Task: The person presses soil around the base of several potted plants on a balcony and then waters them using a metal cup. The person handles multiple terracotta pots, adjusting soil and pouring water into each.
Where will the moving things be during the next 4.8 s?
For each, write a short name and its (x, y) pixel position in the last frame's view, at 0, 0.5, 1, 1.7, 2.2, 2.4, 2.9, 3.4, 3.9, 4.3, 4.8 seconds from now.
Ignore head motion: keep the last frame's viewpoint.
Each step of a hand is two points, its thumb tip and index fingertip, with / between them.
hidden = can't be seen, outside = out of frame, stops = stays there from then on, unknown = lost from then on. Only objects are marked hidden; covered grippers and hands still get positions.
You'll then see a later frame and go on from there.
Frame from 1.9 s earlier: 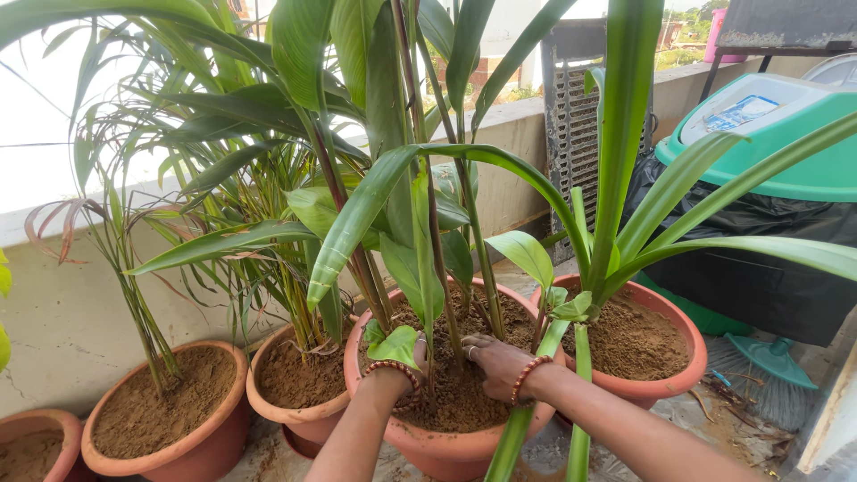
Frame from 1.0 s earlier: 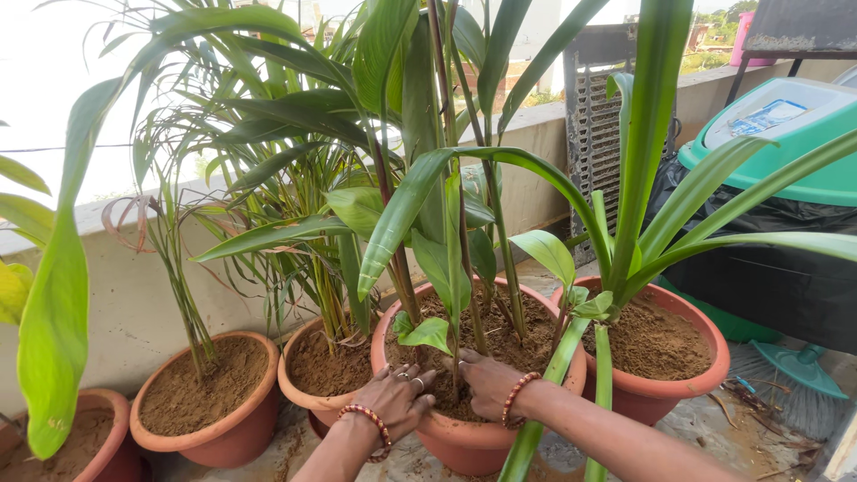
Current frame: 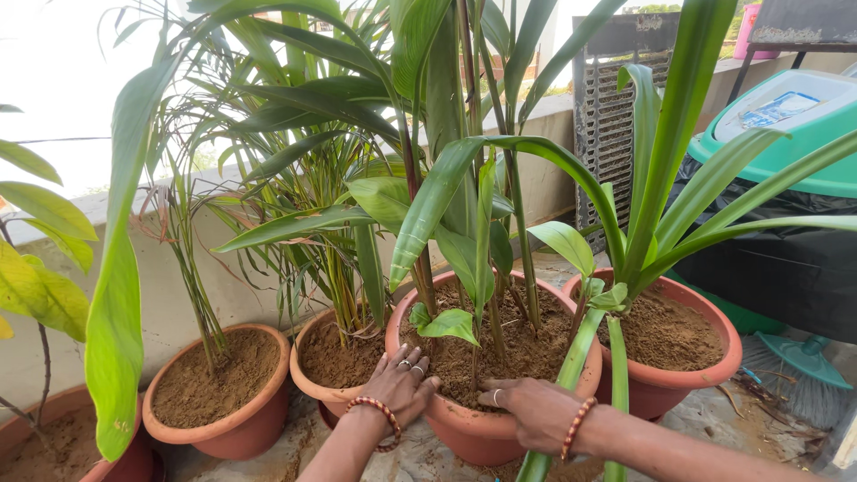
left hand: (434, 380)/(423, 358) (417, 362)/(417, 334) (429, 335)/(439, 312) (419, 357)/(438, 335) (453, 391)/(450, 362) (486, 408)/(467, 370) (490, 428)/(459, 362) (492, 409)/(453, 370) (499, 435)/(499, 404) (559, 417)/(539, 376) (587, 402)/(552, 354)
right hand: (527, 423)/(484, 392) (436, 420)/(434, 375) (414, 372)/(433, 347) (414, 376)/(451, 343) (481, 439)/(460, 388) (518, 437)/(496, 390) (497, 391)/(488, 360) (496, 404)/(482, 373) (544, 408)/(540, 383) (563, 408)/(547, 376) (588, 373)/(586, 366)

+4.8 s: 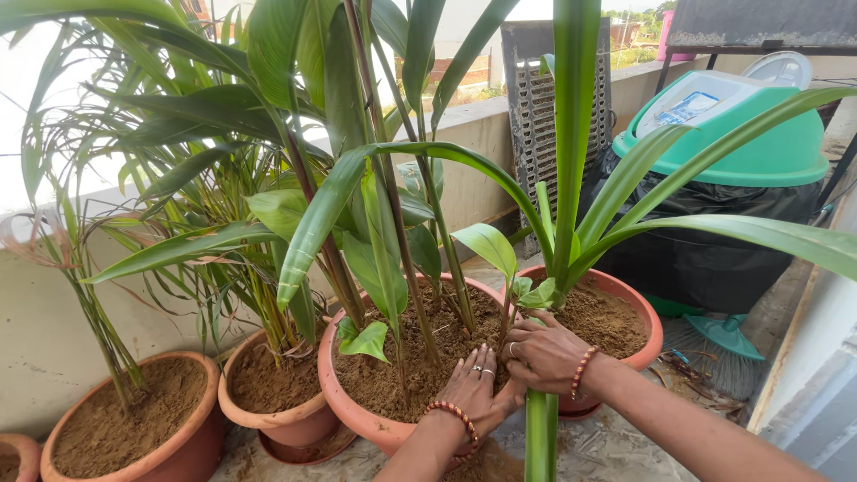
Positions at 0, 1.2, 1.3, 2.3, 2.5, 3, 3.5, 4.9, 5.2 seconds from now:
left hand: (517, 396)/(486, 352) (481, 376)/(466, 348) (480, 377)/(464, 347) (477, 422)/(460, 386) (462, 429)/(449, 383) (423, 439)/(425, 405) (379, 397)/(375, 388) (412, 367)/(400, 340) (409, 372)/(407, 346)
right hand: (513, 368)/(513, 361) (499, 358)/(487, 345) (498, 365)/(485, 346) (489, 385)/(506, 331) (480, 411)/(470, 360) (431, 405)/(427, 377) (437, 391)/(430, 372) (406, 326)/(408, 314) (425, 345)/(410, 336)

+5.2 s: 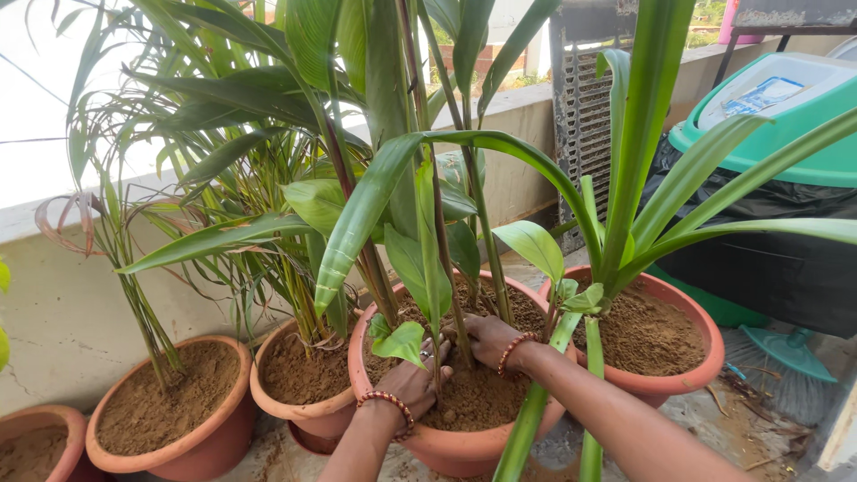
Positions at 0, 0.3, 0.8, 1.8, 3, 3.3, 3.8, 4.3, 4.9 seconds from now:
left hand: (447, 371)/(445, 344) (435, 386)/(436, 376) (429, 401)/(423, 367) (442, 425)/(425, 392) (311, 476)/(286, 449) outside outside outside outside
right hand: (464, 343)/(448, 333) (488, 371)/(474, 344) (457, 414)/(469, 372) (494, 462)/(478, 388) outside/(348, 459) outside outside outside outside

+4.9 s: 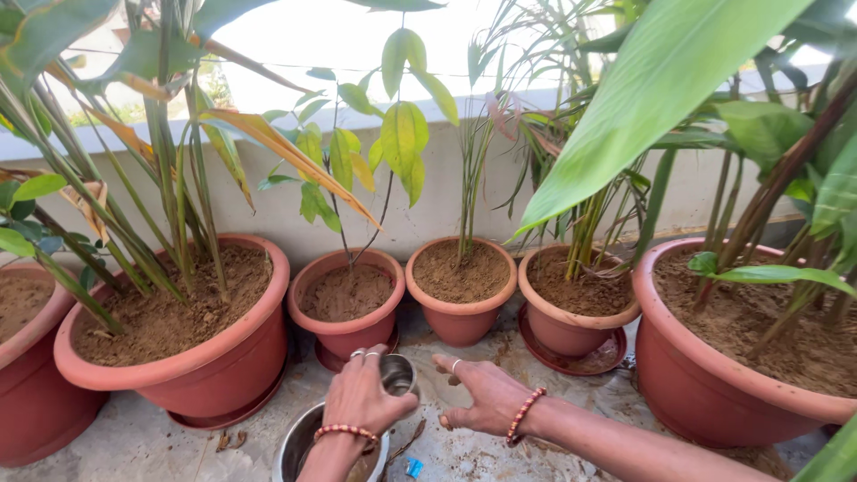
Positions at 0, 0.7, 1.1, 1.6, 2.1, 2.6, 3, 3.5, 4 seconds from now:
steel cup: (394, 376) (800, 365) (847, 350) (626, 370) (374, 401) (345, 400) (387, 422) (432, 420) (478, 369)
wide steel water bowl: (328, 451) (328, 451) (328, 451) (328, 451) (328, 451) (339, 426) (388, 419) (422, 408) (472, 400)
left hand: (409, 400)/(376, 344) (750, 413)/(740, 309) (757, 365)/(739, 310) (489, 346)/(481, 320) (328, 427)/(300, 418) (315, 444)/(298, 444) (356, 422)/(347, 419) (390, 400)/(377, 394) (433, 397)/(418, 395)
right hand: (446, 424)/(440, 354) (715, 399)/(733, 323) (766, 380)/(794, 308) (554, 396)/(570, 332) (379, 424)/(390, 417) (368, 419)/(376, 414) (397, 416)/(419, 425) (429, 411)/(461, 416) (489, 403)/(497, 390)

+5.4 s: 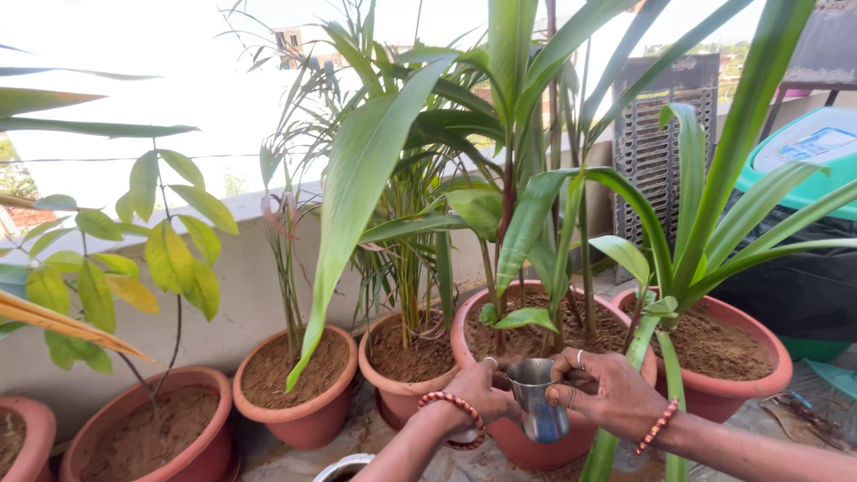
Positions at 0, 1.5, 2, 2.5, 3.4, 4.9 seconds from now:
steel cup: (538, 399) (590, 345) (530, 418) (388, 468) outside hidden
left hand: (522, 423)/(510, 374) (524, 357)/(517, 341) (484, 405)/(479, 394) (357, 472)/(359, 456) outside (501, 390)/(462, 401)
right hand: (552, 395)/(557, 386) (573, 345)/(605, 313) (521, 439)/(539, 393) outside/(402, 471) outside (572, 437)/(567, 417)

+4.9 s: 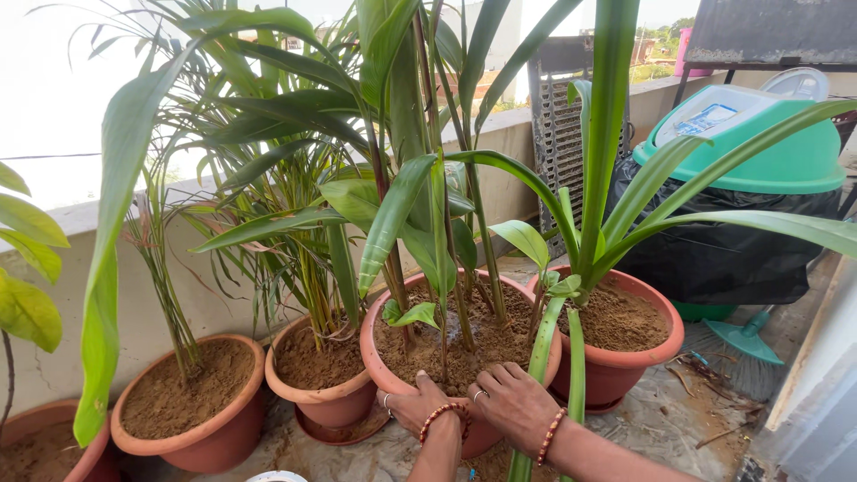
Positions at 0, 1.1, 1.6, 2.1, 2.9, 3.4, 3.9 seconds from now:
large terracotta pot with tall broad-leaved plant: (461, 355) (458, 349) (456, 328) (453, 295) stops
left hand: (421, 373)/(383, 390) (421, 380)/(384, 391) (419, 353)/(388, 365) (420, 314)/(388, 329) (411, 310)/(370, 296) (430, 305)/(422, 289) (424, 308)/(427, 291)
right hand: (486, 411)/(480, 392) (483, 415)/(476, 397) (476, 386)/(467, 364) (477, 348)/(466, 310) (468, 325)/(479, 311) (482, 292)/(463, 269) (464, 319)/(452, 316)

